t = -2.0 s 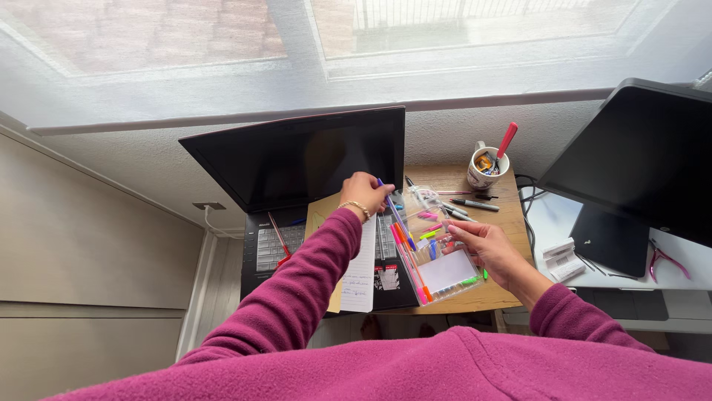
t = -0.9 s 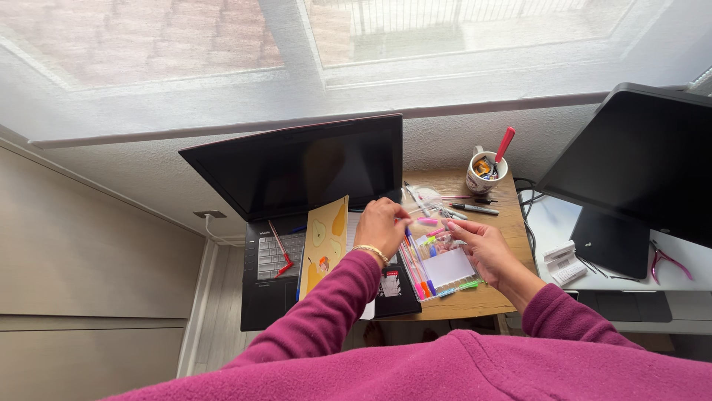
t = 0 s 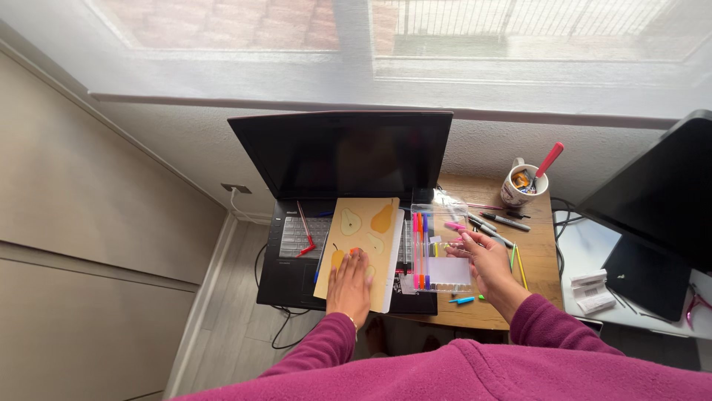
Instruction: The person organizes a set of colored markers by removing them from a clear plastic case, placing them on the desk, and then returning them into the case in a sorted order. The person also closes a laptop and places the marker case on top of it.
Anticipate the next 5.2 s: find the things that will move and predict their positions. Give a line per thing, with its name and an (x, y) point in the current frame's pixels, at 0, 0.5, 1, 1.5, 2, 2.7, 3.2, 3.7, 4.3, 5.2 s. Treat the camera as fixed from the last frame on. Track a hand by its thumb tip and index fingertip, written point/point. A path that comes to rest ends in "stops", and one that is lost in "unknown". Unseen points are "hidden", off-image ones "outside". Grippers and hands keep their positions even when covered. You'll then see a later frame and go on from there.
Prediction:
clear plastic pen case: (441, 247) (374, 251) (367, 255) (342, 263) (342, 263) (342, 263) (342, 263) (342, 263) (342, 263) (349, 258)
purple ballpoint pen: (426, 252) (361, 256) (357, 259) (330, 262) (330, 262) (330, 262) (330, 262) (330, 262) (332, 261) (335, 259)
red ballpoint pen: (305, 223) (305, 223) (305, 223) (305, 223) (305, 223) (291, 215) (279, 211) (288, 250) (328, 260) (390, 225)
red pen cap: (306, 250) (306, 250) (306, 250) (306, 250) (303, 255) (293, 264) (267, 257) (270, 245) (303, 255) (403, 197)
left hand: (369, 276)/(364, 251) (348, 314)/(342, 283) (350, 314)/(341, 301) (309, 255)/(301, 243) (300, 255)/(297, 253) (287, 266)/(287, 268) (263, 262)/(270, 257) (264, 246)/(271, 244) (310, 252)/(321, 250) (341, 270)/(328, 261)
right hand: (466, 235)/(460, 234) (386, 243)/(386, 240) (380, 253)/(391, 240) (406, 249)/(411, 241) (379, 228)/(383, 216) (295, 223)/(295, 207) (273, 211)/(282, 210) (295, 251)/(299, 247) (331, 266)/(336, 270) (391, 219)/(386, 222)

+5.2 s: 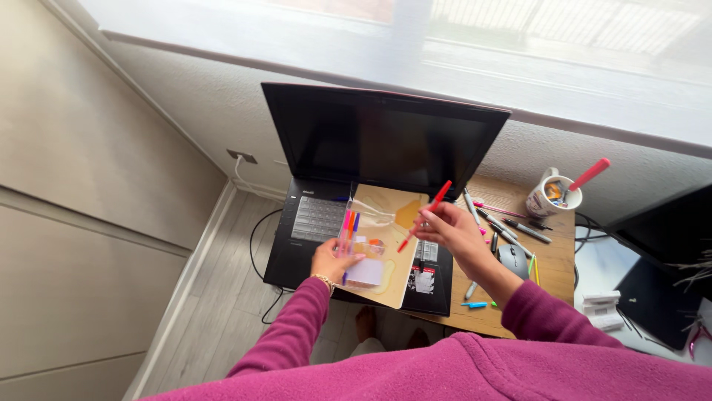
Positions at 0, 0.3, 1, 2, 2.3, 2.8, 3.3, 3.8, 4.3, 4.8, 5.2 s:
clear plastic pen case: (365, 246) (410, 247) (455, 248) (439, 274) (419, 269) (409, 261) (418, 265) (451, 267) (466, 265) stops
purple ballpoint pen: (350, 245) (393, 243) (438, 238) (426, 273) (399, 262) (391, 260) (401, 258) (431, 260) (436, 267) stops
red ballpoint pen: (424, 217) (429, 203) (458, 232) (437, 278) (408, 267) (399, 263) (408, 260) (438, 262) (443, 269) stops
red pen cap: (443, 190) (447, 176) (470, 205) (435, 253) (405, 247) (404, 244) (410, 246) (442, 246) stops
black ballpoint pen: (532, 224) (532, 224) (532, 224) (532, 224) (532, 224) (532, 224) (532, 224) (532, 224) (554, 229) (506, 254) (511, 272)
black pen cap: hidden hidden hidden hidden hidden (448, 267) hidden hidden hidden hidden (492, 260)
left hand: (363, 257)/(349, 246) (410, 258)/(405, 245) (459, 257)/(452, 242) (443, 284)/(423, 269) (411, 275)/(388, 261) (402, 268)/(379, 246) (407, 276)/(388, 250) (436, 277)/(415, 245) (453, 298)/(452, 276) (496, 246)/(501, 245) (481, 239)/(494, 245)
right hand: (428, 212)/(421, 214) (429, 202)/(441, 173) (460, 227)/(468, 190) (491, 300)/(482, 297) (455, 267)/(458, 265) (452, 264)/(456, 265) (504, 285)/(503, 292) (567, 265)/(570, 261) (574, 235)/(576, 226) (516, 260)/(509, 261) (543, 294)/(526, 296)

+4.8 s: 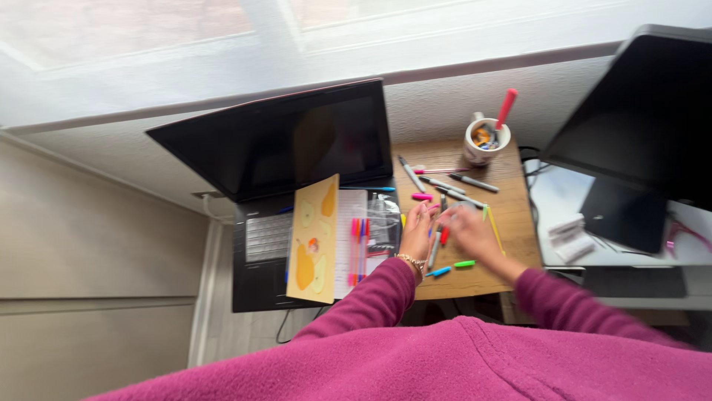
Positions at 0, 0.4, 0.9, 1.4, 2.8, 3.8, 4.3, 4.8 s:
clear plastic pen case: (374, 239) (374, 239) (374, 239) (374, 239) (365, 250) stops
purple ballpoint pen: (362, 252) (362, 252) (362, 252) (362, 252) (362, 252) (354, 239) stops
red ballpoint pen: (366, 252) (366, 252) (366, 252) (366, 252) (366, 252) (357, 240) stops
black ballpoint pen: (447, 214) (445, 233) (442, 242) (440, 248) (420, 236) (363, 251) (361, 253) (360, 248)
black pen cap: hidden (417, 227) (417, 229) (419, 234) (423, 212) (365, 226) stops
left hand: (421, 211)/(430, 208) (402, 210)/(414, 212) (403, 209)/(416, 214) (403, 212)/(424, 215) (405, 238)/(392, 224) (375, 286)/(342, 248) (391, 294)/(347, 251) (383, 279)/(356, 248)
right hand: (444, 219)/(441, 221) (459, 246)/(450, 252) (468, 259)/(458, 269) (464, 261)/(457, 266) (422, 231)/(418, 227) (362, 232)/(362, 214) (387, 227)/(383, 213) (471, 263)/(470, 257)

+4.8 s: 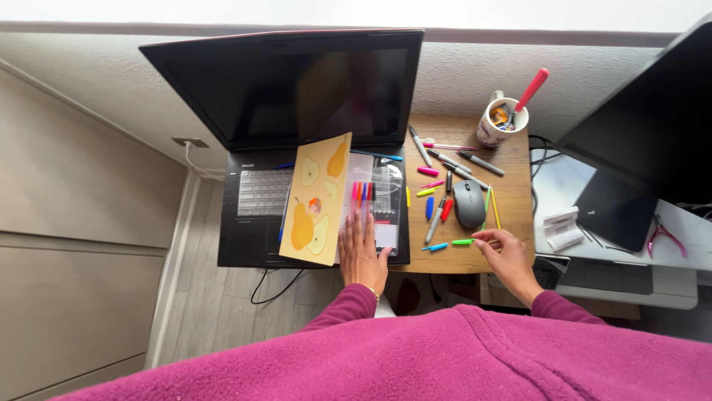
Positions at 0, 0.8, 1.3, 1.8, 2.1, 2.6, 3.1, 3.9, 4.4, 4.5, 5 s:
green ballpoint pen: (486, 209) (486, 209) (500, 209) (493, 223) (458, 231) (451, 230) (437, 228) (415, 192) (383, 185) (382, 185) (377, 213)
green pen cap: (463, 242) (466, 228) (441, 224) (426, 214) (429, 215) (418, 209) (414, 213) (423, 166) (391, 159) (390, 159) (377, 191)
left hand: (389, 248)/(366, 213) (458, 229)/(446, 223) (445, 215)/(457, 220) (415, 198)/(425, 198) (414, 198)/(425, 200) (417, 197)/(427, 201) (416, 204)/(425, 211) (388, 225)/(354, 196) (368, 233)/(355, 198) (367, 233)/(355, 197) (371, 239)/(358, 198)
right hand: (478, 242)/(477, 236) (466, 237)/(464, 236) (491, 232)/(504, 225) (500, 226)/(493, 221) (486, 250)/(479, 244) (481, 249)/(478, 241) (465, 245)/(463, 239) (411, 187)/(422, 153) (380, 175)/(392, 148) (379, 176)/(391, 149) (380, 195)/(375, 182)

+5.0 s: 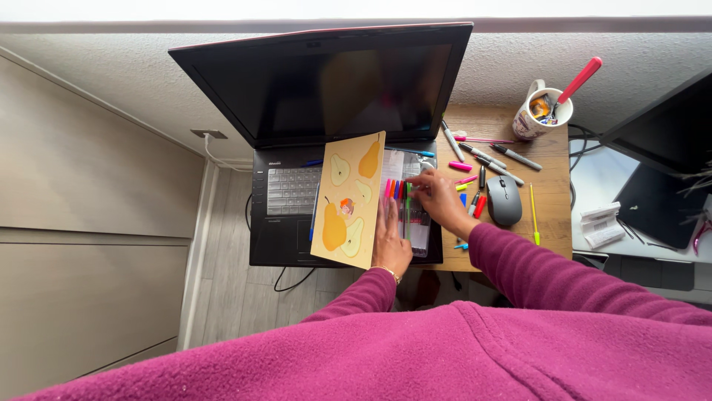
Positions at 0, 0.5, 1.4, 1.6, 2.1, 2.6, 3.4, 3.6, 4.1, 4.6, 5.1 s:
purple ballpoint pen: (396, 200) (399, 204) (399, 205) (399, 205) (398, 205) (398, 205) (399, 205) (399, 205) (399, 206) (399, 205) (411, 207)
red ballpoint pen: (400, 202) (403, 206) (403, 207) (404, 207) (403, 207) (402, 205) (405, 205) (405, 206) (405, 206) (405, 206) (420, 208)
left hand: (401, 239)/(388, 196) (423, 261)/(388, 201) (420, 261)/(395, 206) (416, 259)/(398, 216) (413, 262)/(406, 218) (412, 260)/(404, 220) (413, 262)/(405, 218) (413, 262)/(405, 219) (411, 261)/(407, 220) (410, 261)/(410, 225) (436, 245)/(435, 221)
right hand: (411, 193)/(405, 180) (417, 199)/(411, 184) (409, 191)/(411, 181) (410, 193)/(412, 184) (407, 186)/(408, 183) (410, 199)/(416, 188) (415, 197)/(424, 186) (418, 196)/(424, 183) (414, 196)/(418, 184) (412, 200)/(416, 188) (529, 220)/(545, 217)

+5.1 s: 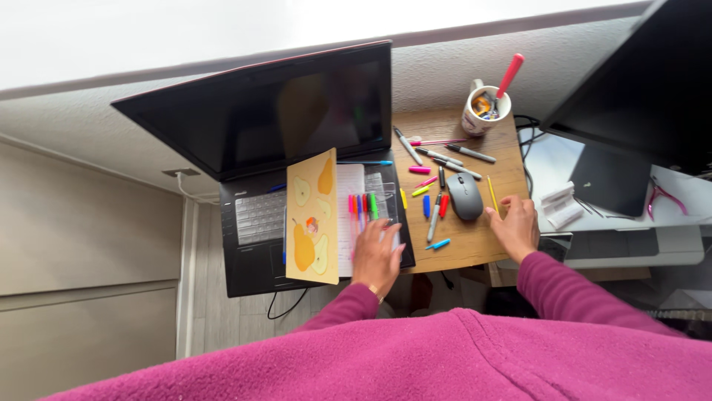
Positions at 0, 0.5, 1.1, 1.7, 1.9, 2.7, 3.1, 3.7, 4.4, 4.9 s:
yellow ballpoint pen: (494, 198) (510, 195) (472, 189) (434, 218) (419, 215) (375, 192) (372, 221) (377, 229) (370, 216) (370, 216)
neon yellow pen cap: (421, 190) (421, 190) (437, 193) (419, 211) (411, 192) (377, 170) (372, 202) (375, 208) (369, 209) (369, 209)
pink pen cap: (428, 182) (428, 182) (428, 182) (428, 182) (428, 182) (428, 182) (428, 182) (428, 182) (446, 189) (459, 221)
left hand: (401, 248)/(396, 225) (414, 195)/(414, 188) (429, 199)/(423, 194) (416, 200)/(412, 207) (409, 199)/(400, 198) (390, 265)/(356, 206) (390, 263)/(354, 206) (393, 263)/(354, 206) (395, 246)/(390, 230) (393, 231)/(398, 228)
right hand: (489, 209)/(503, 204) (514, 204)/(516, 204) (483, 189)/(482, 186) (444, 230)/(442, 224) (417, 225)/(418, 221) (376, 203)/(377, 156) (375, 222)/(371, 186) (428, 194)/(425, 182) (453, 192)/(452, 191) (466, 224)/(463, 218)

